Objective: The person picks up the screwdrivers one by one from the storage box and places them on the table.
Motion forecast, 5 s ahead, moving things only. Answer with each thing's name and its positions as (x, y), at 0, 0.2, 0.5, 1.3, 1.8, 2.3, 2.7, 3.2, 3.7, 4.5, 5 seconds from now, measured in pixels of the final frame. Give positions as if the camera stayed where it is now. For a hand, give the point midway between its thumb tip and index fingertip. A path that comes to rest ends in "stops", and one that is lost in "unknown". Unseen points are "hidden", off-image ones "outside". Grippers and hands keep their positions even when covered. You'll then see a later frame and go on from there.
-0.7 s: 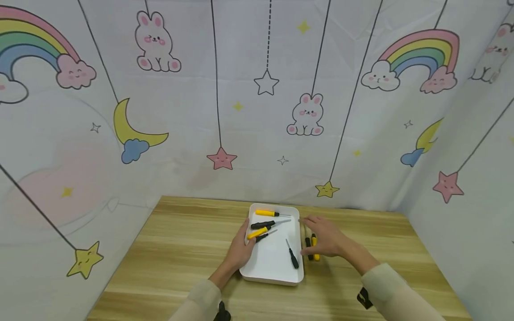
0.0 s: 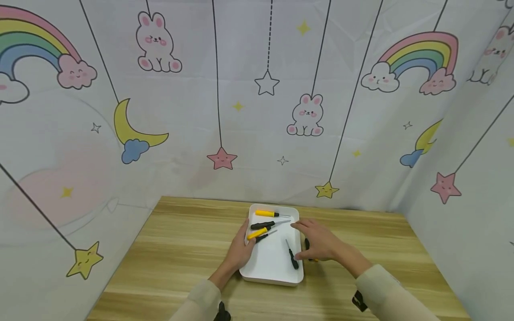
right hand: (288, 239) (287, 241) (286, 244) (286, 253) (285, 255) (284, 258) (286, 258) (286, 256) (287, 257) (286, 253) (285, 252)

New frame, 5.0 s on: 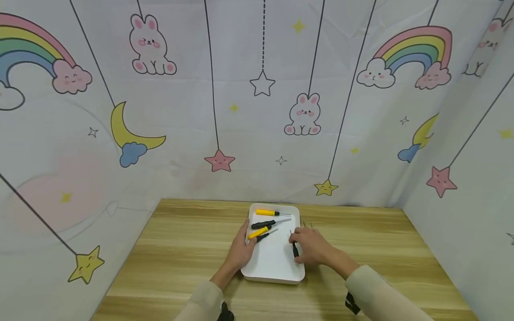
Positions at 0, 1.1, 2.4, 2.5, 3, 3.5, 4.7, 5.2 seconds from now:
small black screwdriver: (295, 249) (295, 243) (304, 241) (305, 241) (310, 239) (314, 239) (323, 245) (325, 246)
right hand: (286, 251) (287, 244) (296, 241) (296, 241) (301, 238) (305, 238) (314, 245) (316, 247)

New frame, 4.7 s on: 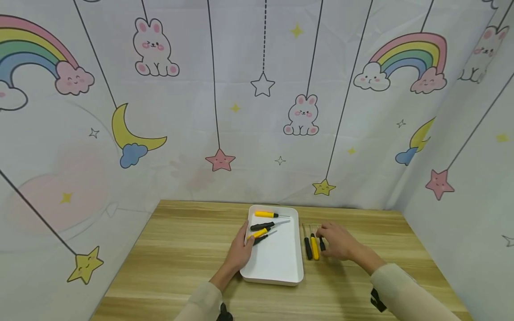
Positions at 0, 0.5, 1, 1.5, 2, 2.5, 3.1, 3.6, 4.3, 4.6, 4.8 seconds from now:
right hand: (313, 245) (314, 247) (315, 250) (316, 252) (316, 253) (315, 253) (316, 251) (313, 244) (303, 234) stops

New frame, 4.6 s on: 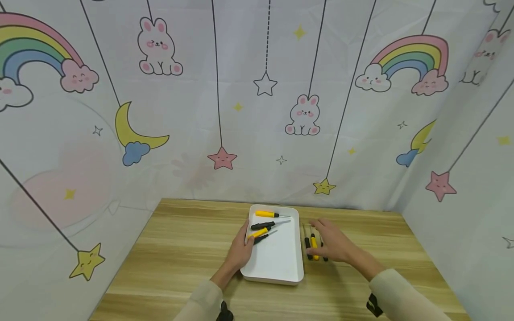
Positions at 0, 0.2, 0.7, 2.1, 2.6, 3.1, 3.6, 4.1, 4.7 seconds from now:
left hand: (247, 226) (247, 226) (247, 226) (247, 226) (247, 226) (247, 225) (249, 221) (259, 223) (257, 224)
right hand: (302, 234) (300, 234) (297, 232) (290, 228) stops

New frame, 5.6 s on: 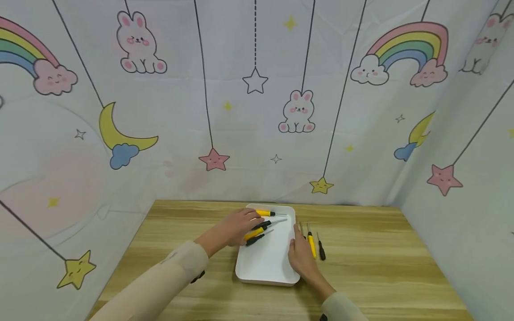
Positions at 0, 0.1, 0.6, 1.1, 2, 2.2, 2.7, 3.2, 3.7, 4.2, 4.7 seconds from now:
small black screwdriver: (256, 238) (256, 238) (256, 238) (256, 238) (258, 243) (258, 244) (260, 244) (262, 236) (254, 227) (250, 224) (243, 223)
left hand: (251, 230) (251, 232) (251, 235) (252, 238) (253, 240) (255, 243) (258, 247) (261, 238) (254, 227) (251, 225) (243, 223)

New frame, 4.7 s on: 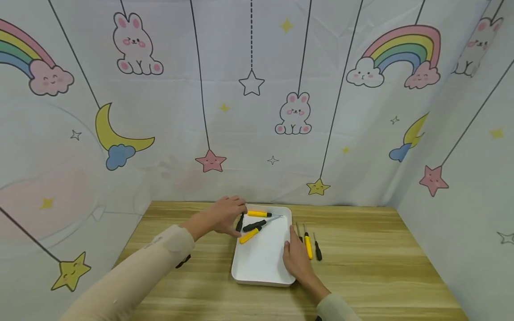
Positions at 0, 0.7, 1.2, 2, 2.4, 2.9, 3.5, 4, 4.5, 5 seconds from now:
small black screwdriver: (240, 224) (230, 229) (228, 237) (227, 242) stops
left hand: (240, 224) (230, 230) (228, 238) (227, 244) (227, 246) (227, 245) (228, 243) (228, 232) (229, 223) (237, 220)

